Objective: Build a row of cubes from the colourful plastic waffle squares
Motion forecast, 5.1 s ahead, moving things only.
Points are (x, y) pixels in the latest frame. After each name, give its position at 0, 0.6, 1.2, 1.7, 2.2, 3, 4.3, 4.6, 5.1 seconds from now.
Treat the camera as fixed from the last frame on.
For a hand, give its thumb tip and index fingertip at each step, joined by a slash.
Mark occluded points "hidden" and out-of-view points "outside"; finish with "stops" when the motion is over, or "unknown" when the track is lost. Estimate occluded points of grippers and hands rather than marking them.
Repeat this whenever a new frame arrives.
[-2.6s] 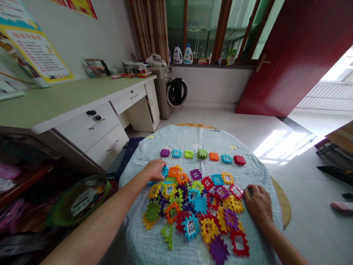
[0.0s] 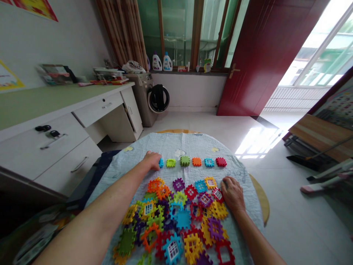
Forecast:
light blue waffle square: (161, 163) (178, 149) (213, 158) (213, 159) (210, 160) stops
orange waffle frame: (163, 192) (163, 192) (163, 192) (163, 192) (163, 192) (163, 192) (158, 187) (148, 185) hidden
left hand: (157, 169)/(159, 164) (177, 156)/(178, 147) (211, 165)/(210, 159) (211, 167)/(212, 156) (161, 171)/(163, 163) (128, 194)/(130, 186) (161, 191)/(163, 183) (153, 186)/(154, 182) (138, 189)/(140, 179)

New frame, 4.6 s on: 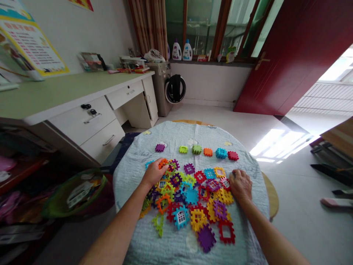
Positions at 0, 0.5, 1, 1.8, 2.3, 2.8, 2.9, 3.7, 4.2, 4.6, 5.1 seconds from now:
orange waffle frame: (163, 163) hidden hidden (157, 169) stops
purple waffle square: (189, 169) (189, 169) (189, 169) (189, 169) (189, 166) (182, 174) (183, 173) (182, 172) (173, 154) (173, 149) (174, 148)
left hand: (168, 165)/(168, 162) (155, 165)/(157, 157) (170, 178)/(174, 166) (182, 167)/(184, 162) (187, 167)/(188, 165) (181, 183)/(184, 171) (182, 183)/(187, 168) (181, 180)/(184, 170) (173, 160)/(176, 149) (171, 154)/(176, 145) (170, 153)/(174, 148)

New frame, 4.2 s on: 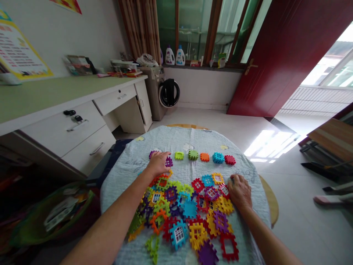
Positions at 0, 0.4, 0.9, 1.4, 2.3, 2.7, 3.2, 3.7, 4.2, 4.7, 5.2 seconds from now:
purple waffle square: (169, 161) (168, 155) (169, 155) (166, 156) (166, 156) (166, 156) (168, 155) (154, 150) (155, 153) stops
left hand: (169, 168)/(171, 155) (166, 161)/(171, 151) (165, 160)/(169, 154) (151, 164)/(153, 156) (144, 191)/(145, 182) (145, 174)/(147, 170) (165, 161)/(173, 150) (150, 155)/(156, 148) (151, 159)/(159, 151) (153, 160)/(156, 145) (134, 181)/(133, 174)

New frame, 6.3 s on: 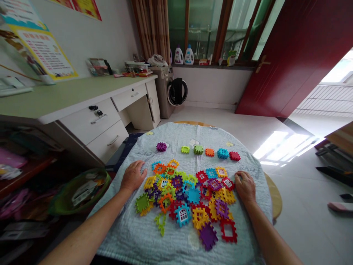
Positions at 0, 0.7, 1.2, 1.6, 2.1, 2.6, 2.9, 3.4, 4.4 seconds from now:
violet waffle square: (177, 182) (177, 182) (177, 182) (177, 182) (181, 175) (181, 173) (181, 173) (181, 173) hidden
blue waffle square with white window: (183, 215) (183, 215) (183, 215) (183, 215) (183, 215) (183, 215) (183, 215) (183, 215) (195, 188)
solid green waffle square: (142, 203) (142, 203) (142, 203) (142, 203) (142, 203) (142, 203) (142, 203) (147, 200) (158, 194)
left hand: (145, 169)/(145, 164) (145, 169)/(145, 163) (145, 169)/(145, 163) (144, 169)/(144, 164) (144, 169)/(144, 164) (142, 169)/(143, 165) (144, 166)/(145, 165) (160, 202)/(158, 177) (190, 207)/(193, 188)
right hand: (236, 175)/(234, 175) (237, 176)/(235, 176) (238, 177)/(237, 176) (201, 184)/(198, 180) (170, 199)/(165, 187) (198, 184)/(190, 174) (184, 190)/(179, 174) (198, 179)/(197, 169) (200, 255)/(194, 206)

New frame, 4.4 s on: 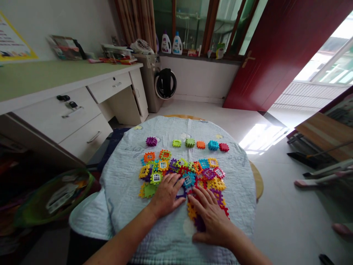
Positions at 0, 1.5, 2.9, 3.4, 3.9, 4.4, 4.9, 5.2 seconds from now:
dark purple waffle frame: hidden hidden hidden hidden hidden (177, 178) (173, 177) (168, 178)
blue waffle square with white window: (188, 180) (184, 178) (190, 171) hidden hidden hidden hidden (191, 170)
solid green waffle square: (150, 190) (142, 192) stops
left hand: (183, 199)/(186, 181) (168, 181)/(172, 173) (157, 175)/(159, 167) (162, 184)/(162, 176) (164, 178)/(165, 175) (157, 171)/(159, 171) (161, 168)/(171, 171) (164, 169)/(175, 170)
right hand: (195, 241)/(188, 197) (190, 191)/(187, 179) (172, 187)/(169, 181) (179, 175)/(174, 173) (180, 179)/(179, 166) (179, 185)/(178, 175) (172, 184)/(169, 172) (168, 187)/(166, 173)

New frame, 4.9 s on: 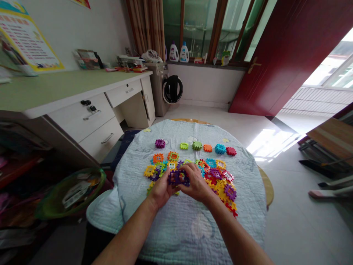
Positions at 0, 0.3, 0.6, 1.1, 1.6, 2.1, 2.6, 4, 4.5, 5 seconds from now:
dark purple waffle frame: (181, 177) (177, 179) (175, 179) (174, 147) stops
left hand: (171, 168)/(179, 171) (173, 170)/(183, 171) (172, 169)/(181, 170) (151, 160)/(151, 158) (152, 162)/(153, 162) (155, 165)/(154, 159) (157, 166)/(155, 164) (156, 166)/(153, 167) (150, 163)/(151, 163) (154, 164)/(154, 161)
right hand: (181, 185)/(178, 172) (177, 187)/(175, 173) (175, 186)/(171, 173) (173, 153)/(174, 145) (171, 151)/(172, 143) (171, 149)/(173, 140) (184, 178)/(184, 167) (182, 178)/(183, 167) (181, 181)/(178, 175) (166, 171)/(168, 160)

